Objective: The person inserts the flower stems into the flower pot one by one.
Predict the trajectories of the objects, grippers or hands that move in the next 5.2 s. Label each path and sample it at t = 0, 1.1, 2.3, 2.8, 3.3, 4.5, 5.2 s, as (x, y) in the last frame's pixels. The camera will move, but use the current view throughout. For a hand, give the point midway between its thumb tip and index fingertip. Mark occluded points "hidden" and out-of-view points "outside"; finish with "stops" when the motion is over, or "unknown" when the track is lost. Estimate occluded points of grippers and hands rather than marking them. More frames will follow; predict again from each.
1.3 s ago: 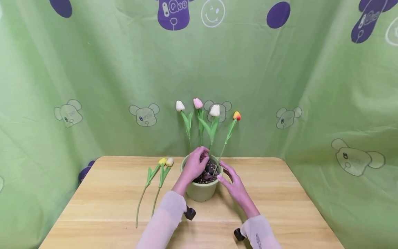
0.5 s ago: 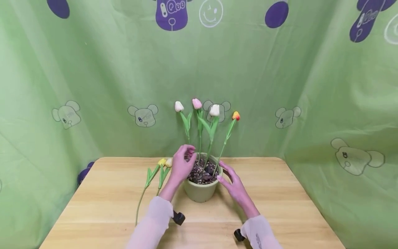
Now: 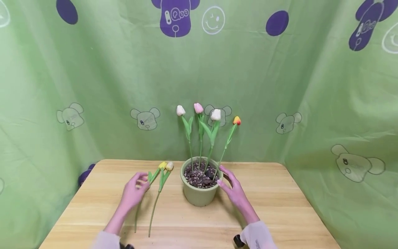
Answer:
yellow tulip: (146, 189) (146, 192) (149, 192) (145, 184) (149, 175) (183, 139) (200, 142)
left hand: (160, 177) (151, 204) (153, 201) (157, 202) (162, 191) (193, 156) (209, 152)

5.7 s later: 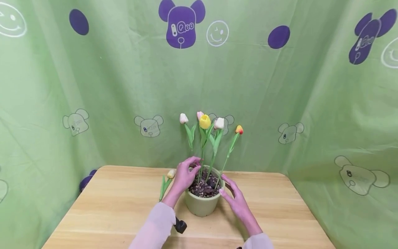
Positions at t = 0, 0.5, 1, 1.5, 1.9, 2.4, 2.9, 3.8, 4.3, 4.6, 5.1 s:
left hand: (211, 163) (212, 167) (211, 169) (211, 171) (210, 172) (210, 174) (210, 174) (209, 173) (209, 169) (200, 165) (173, 182)

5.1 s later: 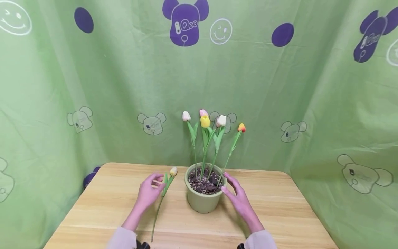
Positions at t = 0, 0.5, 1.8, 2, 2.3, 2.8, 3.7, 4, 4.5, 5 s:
cream-peach tulip: (162, 197) (162, 197) (162, 196) (160, 190) (158, 184) (159, 171) (187, 155) (196, 147) (207, 148) (209, 153)
left hand: (175, 179) (168, 199) (169, 204) (168, 199) (167, 192) (169, 179) (196, 164) (205, 159) (217, 158) (219, 162)

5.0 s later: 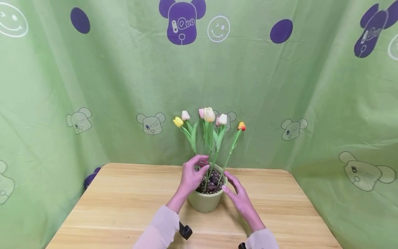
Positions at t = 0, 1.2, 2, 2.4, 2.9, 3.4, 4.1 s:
cream-peach tulip: (208, 153) (208, 158) (209, 161) (212, 163) (213, 164) (213, 162) (210, 159)
left hand: (219, 161) (217, 167) (218, 170) (218, 173) (218, 175) (218, 175) (218, 171)

